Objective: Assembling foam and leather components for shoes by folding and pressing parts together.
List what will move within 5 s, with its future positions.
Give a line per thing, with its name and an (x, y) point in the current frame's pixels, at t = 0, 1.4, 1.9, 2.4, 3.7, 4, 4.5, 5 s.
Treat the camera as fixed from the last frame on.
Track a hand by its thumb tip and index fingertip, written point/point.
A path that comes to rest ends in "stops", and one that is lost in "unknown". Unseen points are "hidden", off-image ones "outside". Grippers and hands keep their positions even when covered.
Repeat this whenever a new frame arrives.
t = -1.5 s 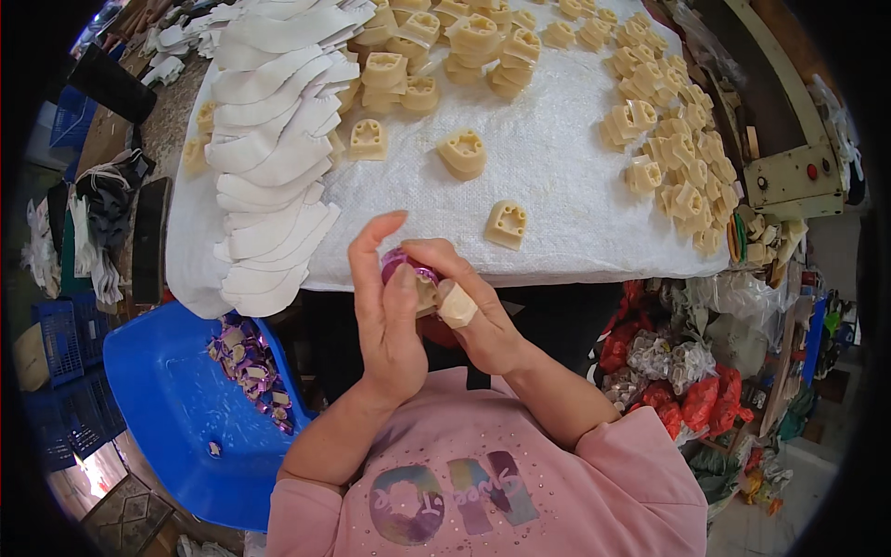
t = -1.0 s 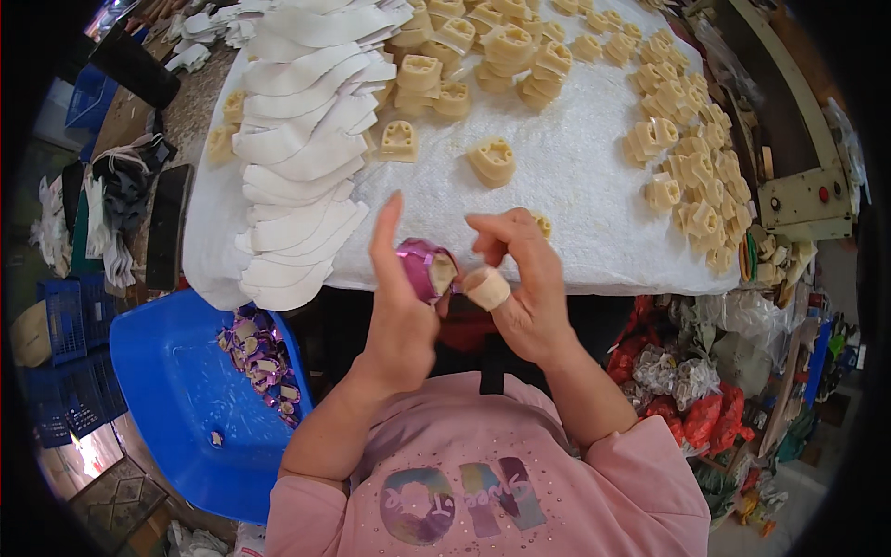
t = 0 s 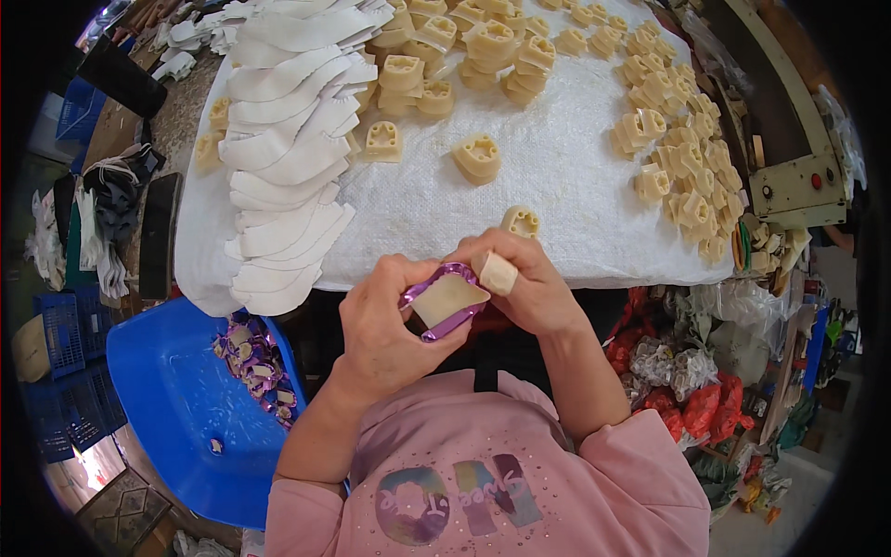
purple-wrapped heel block: (445, 301) (388, 293) (251, 340) hidden hidden hidden hidden hidden
left hand: (466, 314)/(431, 270) (391, 314)/(388, 293) (250, 346)/(237, 328) (247, 298)/(225, 270) (276, 191)/(260, 172) (281, 176)/(273, 168) (285, 183)/(273, 174) (280, 173)/(267, 154)
right hand: (465, 261)/(454, 271) (398, 306)/(393, 267) (350, 176)/(321, 154) (320, 121)/(308, 120) (333, 137)/(287, 134) (337, 138)/(293, 141) (308, 163)/(280, 138) (304, 146)/(280, 115)

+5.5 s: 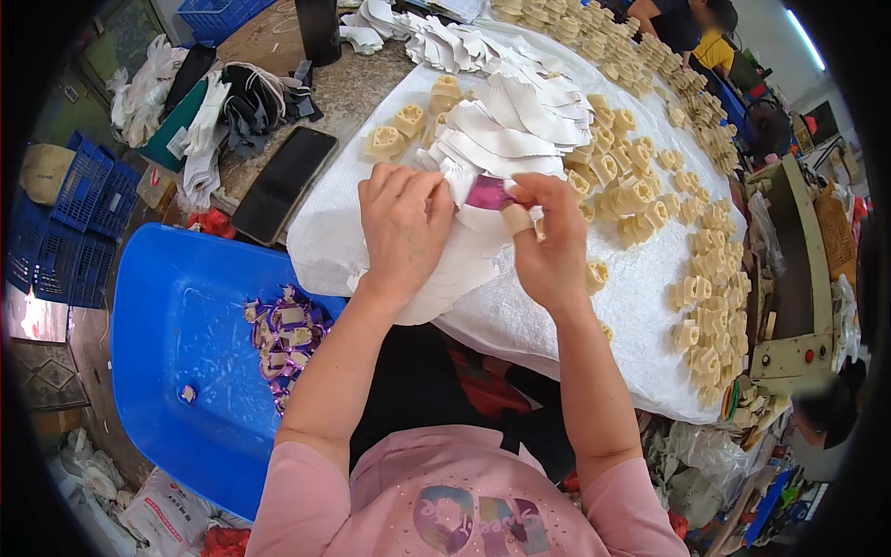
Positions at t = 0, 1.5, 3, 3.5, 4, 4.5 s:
beige plastic heel block: (606, 333) (606, 333) hidden (619, 329) (567, 361) (561, 362)
purple leather strip with white backing: (489, 194) (639, 247) (549, 346) (523, 315) (535, 328) (529, 336)
left hand: (442, 187)/(440, 181) (450, 172)/(470, 165) (529, 344)/(548, 316) (512, 306)/(531, 300) (536, 332)/(556, 321) (534, 341)/(555, 333)
right hand: (515, 209)/(519, 182) (676, 255)/(697, 237) (569, 367)/(585, 339) (608, 346)/(620, 321) (565, 360)/(602, 347) (560, 361)/(590, 351)

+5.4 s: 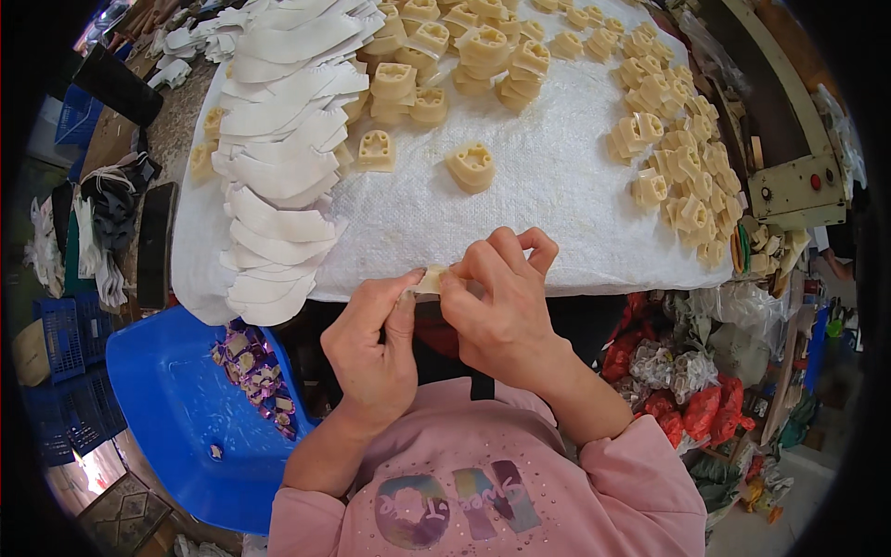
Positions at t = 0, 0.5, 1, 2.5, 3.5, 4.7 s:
beige plastic heel block: (433, 281) (437, 300) (443, 318) (448, 298) (451, 297) (451, 311)
purple leather strip with white backing: (416, 285) (433, 293) hidden hidden (425, 290) (444, 294)
left hand: (409, 294)/(412, 275) (425, 305)/(426, 286) (452, 312)/(434, 314) (427, 314)/(430, 315) (445, 293)/(435, 283) (440, 310)/(453, 255)
right hand: (462, 305)/(451, 300) (454, 309)/(451, 298) (453, 327)/(442, 318) (474, 297)/(452, 291) (464, 285)/(459, 270) (444, 336)/(443, 280)

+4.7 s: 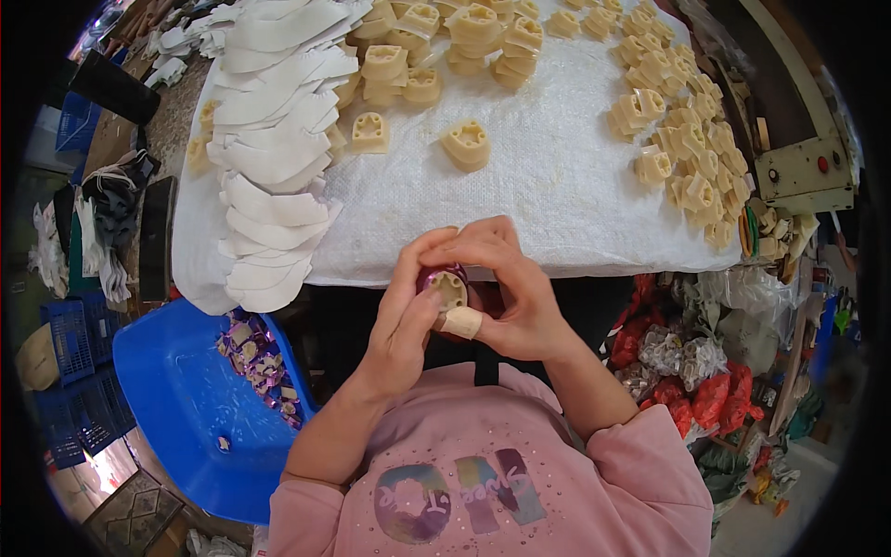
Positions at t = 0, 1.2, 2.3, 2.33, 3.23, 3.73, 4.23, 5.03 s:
beige plastic heel block: (445, 291) (433, 278) (454, 293) (453, 293) (430, 269) (418, 280) (255, 331) hidden
purple leather strip with white backing: (437, 273) (414, 279) (463, 266) (464, 267) (443, 241) (417, 277) (255, 323) hidden
left hand: (433, 290)/(447, 234) (393, 274)/(403, 206) (461, 299)/(438, 260) (467, 301)/(439, 263) (459, 272)/(413, 252) (437, 299)/(431, 279) (260, 338)/(246, 328) (262, 239)/(239, 211)
right hand: (439, 316)/(434, 258) (449, 264)/(415, 241) (470, 259)/(455, 263) (474, 259)/(455, 263) (469, 242)/(436, 230) (429, 299)/(424, 260) (353, 228)/(336, 195) (329, 230)/(294, 208)

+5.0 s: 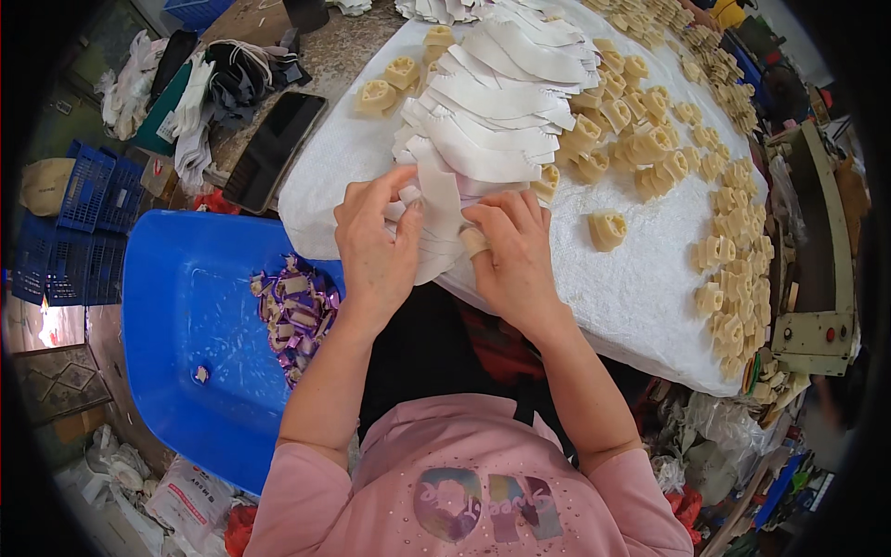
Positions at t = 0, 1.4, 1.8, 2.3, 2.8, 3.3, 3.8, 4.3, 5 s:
beige plastic heel block: (607, 228) (607, 228) (594, 235) (597, 234) (628, 263) (588, 334) (578, 329) (565, 310) (569, 319)
purple leather strip with white backing: (439, 202) (533, 273) (533, 270) (537, 261) (547, 277) (561, 295) (552, 302) (554, 297) (568, 317)
left hand: (415, 214)/(409, 177) (538, 279)/(545, 272) (524, 262)/(539, 248) (522, 251)/(543, 241) (528, 265)/(550, 255) (551, 301)/(574, 289) (548, 313)/(562, 300) (540, 299)/(544, 287) (559, 326)/(564, 302)
right hand: (482, 241)/(469, 207) (588, 255)/(605, 222) (593, 252)/(597, 231) (604, 239)/(602, 224) (635, 280)/(644, 251) (584, 332)/(623, 323) (577, 330)/(611, 320) (573, 332)/(584, 322) (571, 335)/(581, 324)

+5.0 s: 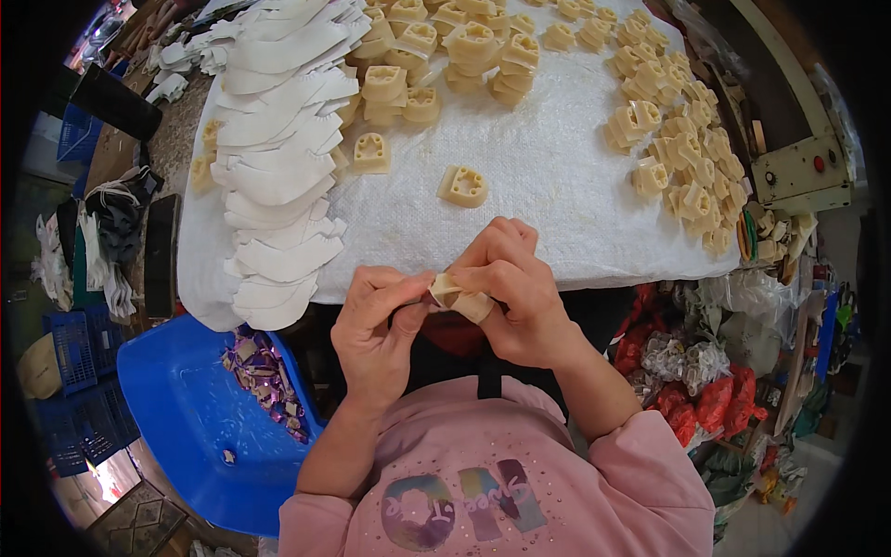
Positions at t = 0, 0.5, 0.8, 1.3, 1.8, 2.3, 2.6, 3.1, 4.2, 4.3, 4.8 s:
beige plastic heel block: (445, 290) (454, 303) (419, 278) (454, 318) (452, 293) (451, 318) (456, 301) (459, 298) (453, 312) (450, 310) (455, 336)
purple leather strip with white backing: (429, 294) (446, 293) (456, 292) (473, 291) (456, 283) (438, 312) (440, 290) (443, 275) (445, 290) (437, 287) (431, 313)
left hand: (431, 305)/(426, 276) (460, 308)/(439, 308) (414, 297)/(410, 297) (445, 331)/(441, 334) (438, 313)/(442, 309) (452, 326)/(439, 330) (452, 305)/(439, 295) (451, 282)/(442, 275) (440, 309)/(450, 249) (440, 309)/(436, 245) (435, 326)/(437, 258)
right hand: (463, 303)/(455, 292) (467, 324)/(456, 315) (457, 336)/(451, 295) (509, 287)/(480, 276) (475, 295)/(456, 290) (457, 309)/(446, 283) (469, 271)/(451, 241) (470, 290)/(471, 274) (453, 330)/(448, 275) (454, 315)/(449, 275) (447, 312)/(428, 306)

